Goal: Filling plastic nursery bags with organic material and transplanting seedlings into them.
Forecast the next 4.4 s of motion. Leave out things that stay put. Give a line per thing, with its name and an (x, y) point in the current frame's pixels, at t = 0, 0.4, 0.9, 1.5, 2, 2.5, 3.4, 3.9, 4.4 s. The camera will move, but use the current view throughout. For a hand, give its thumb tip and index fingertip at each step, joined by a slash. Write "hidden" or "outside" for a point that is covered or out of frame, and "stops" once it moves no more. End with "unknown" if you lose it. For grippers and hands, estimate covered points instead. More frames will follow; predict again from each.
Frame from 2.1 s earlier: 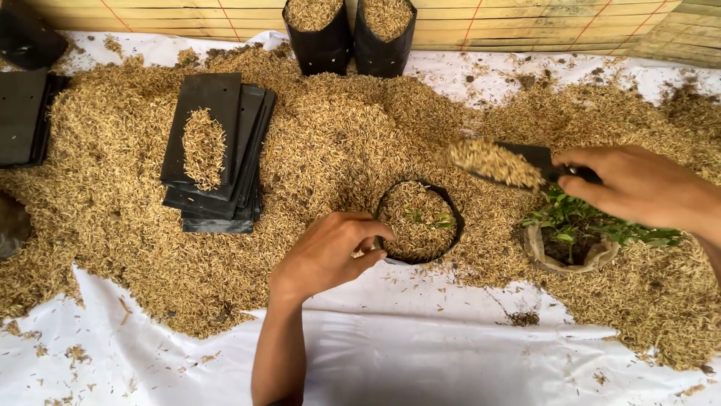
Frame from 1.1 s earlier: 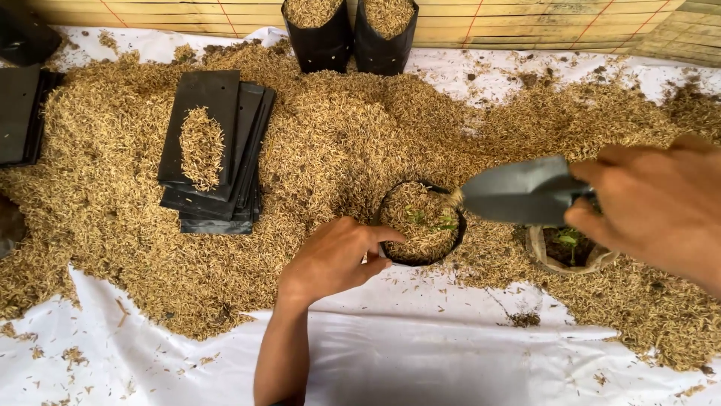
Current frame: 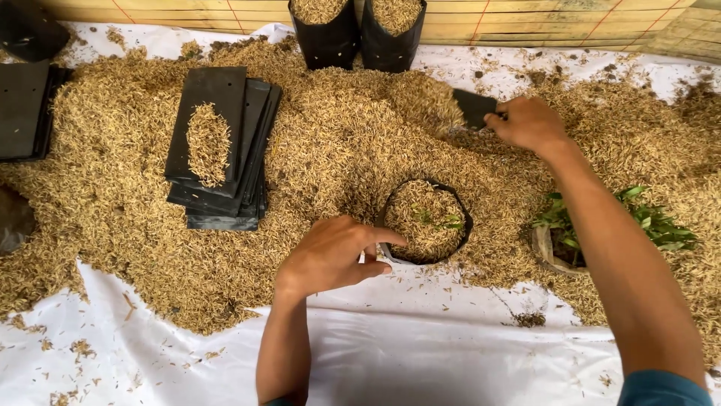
dark garden trowel: (475, 108) (518, 126) (512, 186) (489, 239) (540, 169) (565, 155) (541, 166) (534, 168) (517, 174)
left hand: (378, 264)/(404, 238) (378, 258)/(398, 227) (381, 257)/(373, 243) (378, 255)/(390, 220) (389, 253)/(396, 229) (395, 227)/(396, 222) (407, 199)/(424, 169) (401, 215)/(412, 165) (402, 226)/(410, 170)
right hand: (497, 119)/(503, 112) (543, 135)/(542, 123) (531, 189)/(539, 171) (521, 247)/(543, 257) (592, 180)/(595, 169) (538, 161)/(555, 128) (518, 165)/(520, 147) (515, 169)/(514, 154) (496, 180)/(494, 170)

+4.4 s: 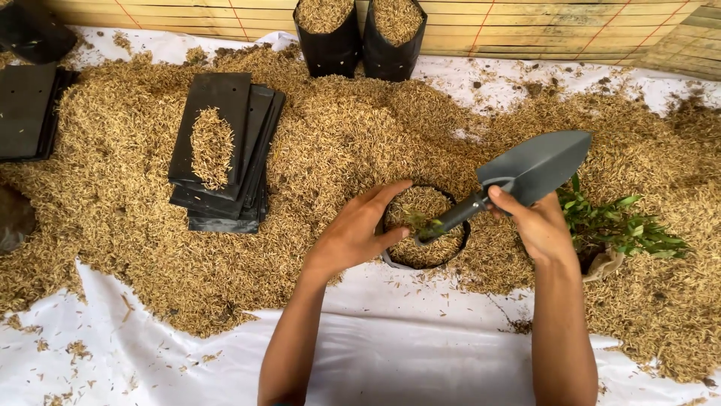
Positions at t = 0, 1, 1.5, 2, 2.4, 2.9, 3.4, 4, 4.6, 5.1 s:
dark garden trowel: (514, 182) (529, 175) (507, 176) (503, 177) (533, 174) (522, 188) (533, 184) (531, 181) (523, 178) (531, 176)
left hand: (401, 231)/(410, 176) (399, 216)/(411, 179) (388, 209)/(404, 183) (392, 204)/(406, 183) (396, 210)/(409, 183) (419, 251)/(413, 183) (425, 261)/(417, 172) (399, 234)/(413, 178) (399, 222)/(413, 180) (401, 214)/(410, 178)
right hand: (494, 188)/(491, 178) (509, 174)/(511, 174) (491, 172)/(491, 171) (486, 174)/(488, 173) (510, 170)/(512, 169) (506, 200)/(507, 183) (514, 196)/(519, 174) (511, 189)/(517, 171) (506, 175)/(507, 172) (515, 171)/(515, 171)

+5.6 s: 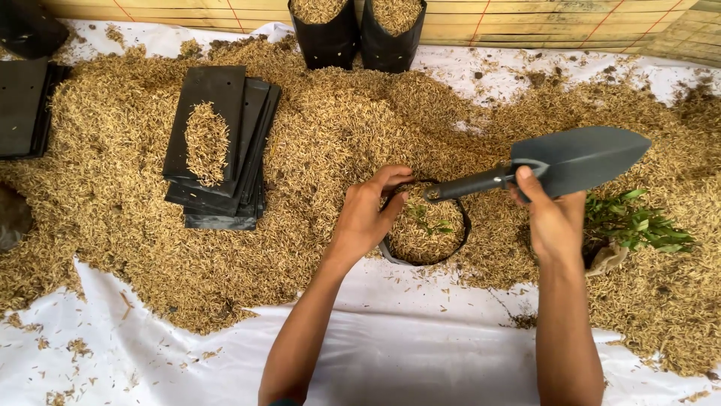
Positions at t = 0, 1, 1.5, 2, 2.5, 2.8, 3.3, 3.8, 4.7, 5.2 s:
dark garden trowel: (543, 167) (524, 178) (509, 185) (533, 182) (530, 165) (495, 168) (480, 150) (463, 76) (489, 76) (506, 114)
left hand: (396, 197)/(407, 168) (404, 228)/(418, 172) (409, 241)/(422, 173) (411, 247)/(420, 172) (379, 181)/(391, 172) (377, 178)/(388, 171) (378, 180)/(384, 184) (374, 181)/(383, 176) (379, 183)/(389, 176) (383, 183)/(390, 175)
right hand: (521, 173)/(531, 151) (504, 176)/(506, 171) (490, 183)/(493, 183) (514, 190)/(521, 177) (518, 186)/(535, 177) (506, 194)/(515, 171) (492, 193)/(504, 161) (497, 105)/(484, 69) (526, 99)/(508, 80) (560, 127)/(524, 110)

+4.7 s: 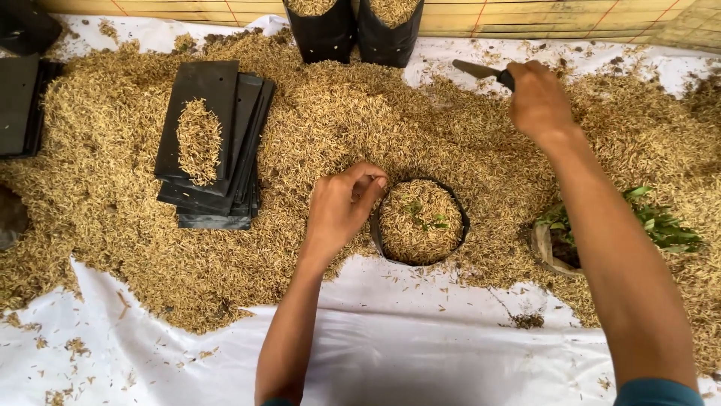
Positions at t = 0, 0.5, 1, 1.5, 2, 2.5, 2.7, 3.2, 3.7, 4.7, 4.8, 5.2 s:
dark garden trowel: (490, 73) (507, 112) (503, 107) (538, 90) (495, 113) (503, 141) (492, 160) (494, 171) (502, 170) stops
filled black nursery bag with seedling: (420, 221) (420, 221) (420, 221) (420, 221) (420, 221) (420, 221) (420, 221) (420, 221) (420, 229) (478, 118) (494, 99) (490, 32)
left hand: (376, 184)/(386, 177) (380, 183)/(387, 176) (380, 184)/(388, 177) (379, 184)/(387, 176) (381, 185)/(390, 177) (379, 185)/(388, 176) (376, 185)/(387, 178) (362, 182)/(376, 174) (404, 282)/(379, 197) (463, 188)/(417, 88) (462, 180)/(432, 77) (459, 187)/(424, 134)
right hand: (528, 97)/(510, 77) (562, 126)/(525, 108) (542, 124)/(525, 114) (597, 98)/(578, 80) (533, 120)/(516, 115) (558, 158)/(528, 130) (520, 211)/(511, 173) (506, 217)/(519, 185) (419, 270)/(460, 227) (421, 186)/(534, 99) (428, 157)/(560, 78) (431, 73)/(556, 32)

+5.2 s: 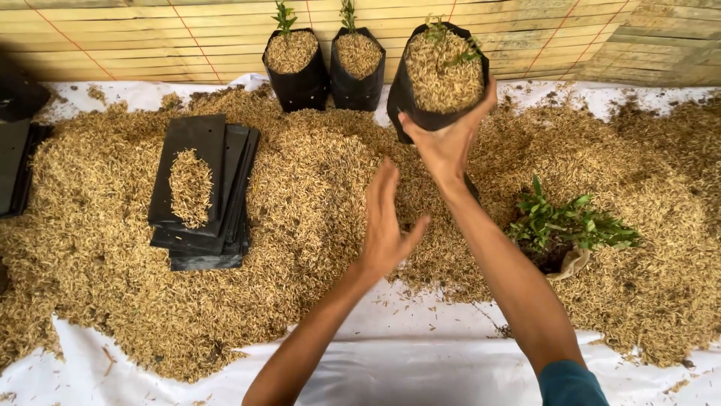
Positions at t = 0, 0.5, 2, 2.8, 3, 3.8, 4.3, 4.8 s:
dark garden trowel: (470, 186) (470, 186) (470, 186) (458, 178) (455, 184) (459, 178) (458, 161) (420, 162)
filled black nursery bag with seedling: (440, 81) (433, 60) (415, 65) stops
empty black plastic nursery bag: (188, 171) (188, 171) (188, 171) (188, 171) (191, 173) (178, 160) (166, 141) (290, 164)
left hand: (431, 211)/(395, 167) (441, 279)/(444, 250) (444, 274)/(447, 245) (209, 185)/(203, 176) (171, 204)/(147, 197) (131, 195)/(124, 196) (114, 185)/(109, 198) (257, 199)/(235, 185)
right hand: (397, 115)/(493, 78) (405, 78)/(470, 49) (396, 114)/(441, 79) (467, 199)/(472, 179) (468, 212)/(476, 193) (477, 206)/(477, 178) (474, 193)/(478, 170) (418, 203)/(425, 180)

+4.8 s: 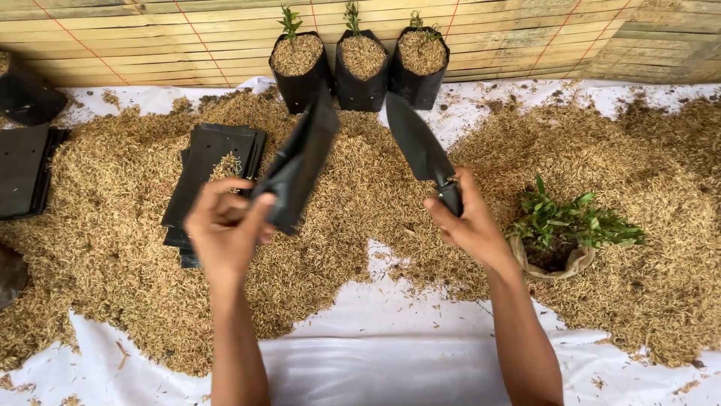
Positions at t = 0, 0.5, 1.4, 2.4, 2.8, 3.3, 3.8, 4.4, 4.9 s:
dark garden trowel: (429, 158) (434, 159) (435, 172) (393, 187) (391, 189) (396, 188) (443, 190) (491, 324) (406, 248)
empty black plastic nursery bag: (297, 161) (378, 211) (399, 260) (390, 272) (379, 271) (382, 272) (381, 276) (332, 289) (339, 293)
left hand: (265, 196)/(243, 182) (380, 237)/(357, 213) (367, 252)/(378, 221) (401, 315)/(413, 280) (396, 264)/(400, 237) (406, 287)/(398, 300) (360, 249)/(362, 246) (303, 264)/(313, 249) (317, 262)/(328, 257)
right hand: (426, 200)/(433, 176) (405, 233)/(428, 189) (438, 246)/(454, 189) (408, 252)/(406, 188) (400, 252)/(400, 193) (413, 245)/(404, 189) (455, 220)/(453, 208) (522, 346)/(528, 334) (416, 252)/(425, 273)

